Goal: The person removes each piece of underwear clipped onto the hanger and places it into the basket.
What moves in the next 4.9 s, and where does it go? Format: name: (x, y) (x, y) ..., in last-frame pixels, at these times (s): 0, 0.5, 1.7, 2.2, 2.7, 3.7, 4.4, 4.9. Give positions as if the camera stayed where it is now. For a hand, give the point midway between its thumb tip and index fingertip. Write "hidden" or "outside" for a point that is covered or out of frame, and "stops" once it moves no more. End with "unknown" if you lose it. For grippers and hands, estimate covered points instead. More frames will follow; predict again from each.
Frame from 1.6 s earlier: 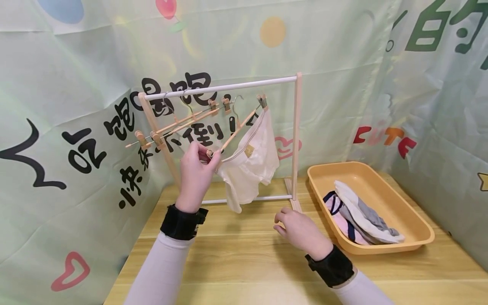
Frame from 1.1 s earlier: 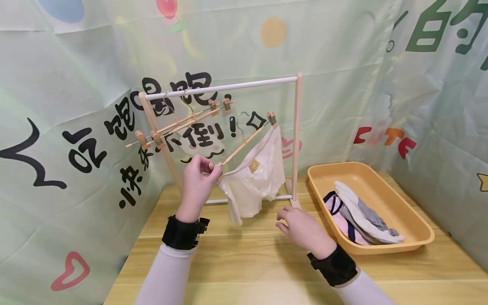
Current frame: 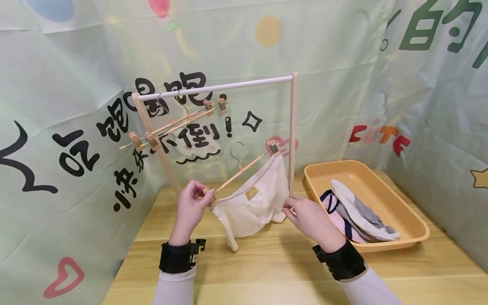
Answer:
wooden clip hanger: (242, 171) (249, 179) (263, 200) (261, 202) (259, 203) (257, 200) (254, 201) (251, 208)
cream underwear: (254, 206) (257, 210) (266, 222) (263, 223) (262, 224) (267, 223) (272, 226) (270, 230)
left hand: (214, 192) (218, 198) (227, 207) (223, 208) (222, 207) (224, 203) (243, 198) (257, 208)
right hand: (288, 211) (290, 206) (311, 179) (306, 187) (306, 192) (307, 187) (303, 192) (294, 199)

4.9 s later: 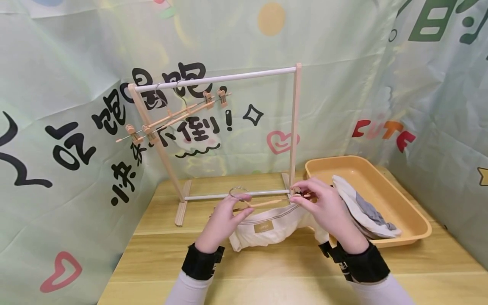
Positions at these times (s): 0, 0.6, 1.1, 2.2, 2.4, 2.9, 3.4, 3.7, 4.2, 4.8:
cream underwear: (271, 227) (269, 229) (269, 229) (275, 240) (275, 243) (276, 242) (276, 242) (276, 243) (275, 243) (272, 244)
left hand: (257, 205) (257, 212) (255, 211) (256, 211) (256, 212) (256, 212) (256, 212) (255, 212) (256, 211) (260, 214)
right hand: (295, 196) (291, 197) (292, 196) (294, 197) (294, 197) (294, 198) (294, 197) (293, 196) (293, 194) (278, 204)

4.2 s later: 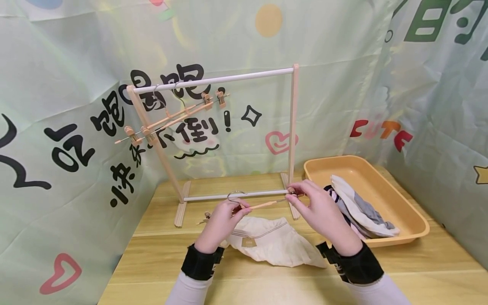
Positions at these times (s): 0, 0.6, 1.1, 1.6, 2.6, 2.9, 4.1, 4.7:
wooden clip hanger: (249, 208) (252, 211) (254, 213) (258, 216) (264, 209) (268, 205) stops
cream underwear: (274, 242) (270, 244) (261, 246) (261, 247) (267, 240) (268, 240) (264, 242) (263, 242)
left hand: (254, 211) (258, 214) (261, 217) (264, 223) (236, 194) (223, 185) (229, 191) (228, 192)
right hand: (292, 194) (277, 204) (261, 219) (263, 222) (272, 213) (276, 208) stops

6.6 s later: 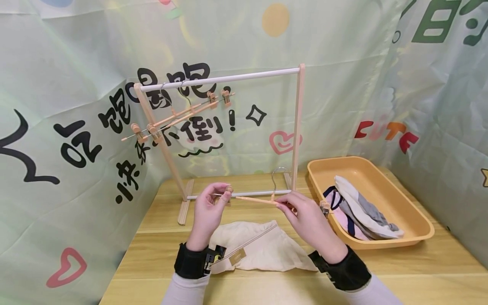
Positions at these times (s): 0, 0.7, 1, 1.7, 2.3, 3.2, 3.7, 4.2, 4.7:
wooden clip hanger: (273, 202) (273, 201) (274, 200) (273, 201) (262, 188) (243, 173) (238, 171) (235, 169) (234, 168)
cream underwear: (259, 248) (259, 248) (259, 248) (259, 248) (259, 248) (259, 248) (259, 248) (259, 248) (221, 250)
left hand: (234, 190) (235, 191) (235, 192) (236, 195) (226, 189) (209, 181) (205, 180) (202, 180) (201, 180)
right hand: (280, 206) (282, 205) (283, 203) (281, 204) (280, 201) (255, 236) (246, 252) (244, 257) (245, 257)

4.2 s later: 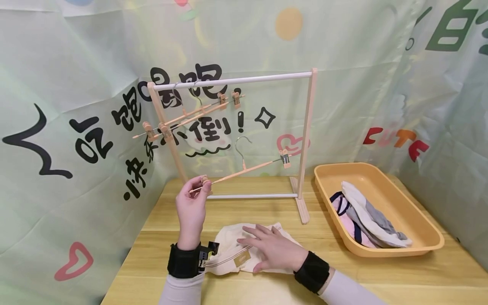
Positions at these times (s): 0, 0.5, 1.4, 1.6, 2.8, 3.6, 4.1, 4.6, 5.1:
wooden clip hanger: (245, 170) (243, 169) (241, 169) (239, 167) (236, 166) stops
cream underwear: (242, 250) (241, 251) (245, 256) (245, 256) (309, 207) (346, 184) (365, 182) (370, 198) (372, 210)
left hand: (212, 180) (210, 180) (208, 179) (206, 179) (204, 179) stops
right hand: (249, 259) (251, 259) (262, 253) (264, 249) (322, 192) (373, 168) (395, 164) (393, 177) (386, 192)

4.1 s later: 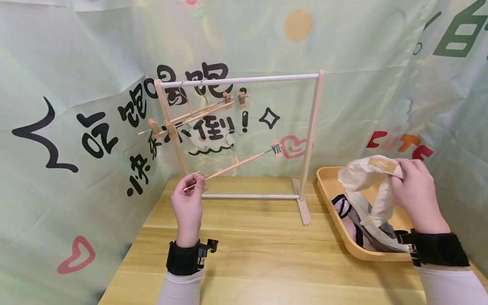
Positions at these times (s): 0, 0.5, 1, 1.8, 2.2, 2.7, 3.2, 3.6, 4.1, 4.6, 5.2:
cream underwear: (371, 185) (376, 201) (377, 213) (372, 216) (371, 217) (369, 218) (369, 219) (380, 221) stops
right hand: (400, 168) (397, 181) (389, 195) (375, 210) (374, 212) (371, 218) (370, 221) (367, 214) (344, 200) (326, 201) (309, 206)

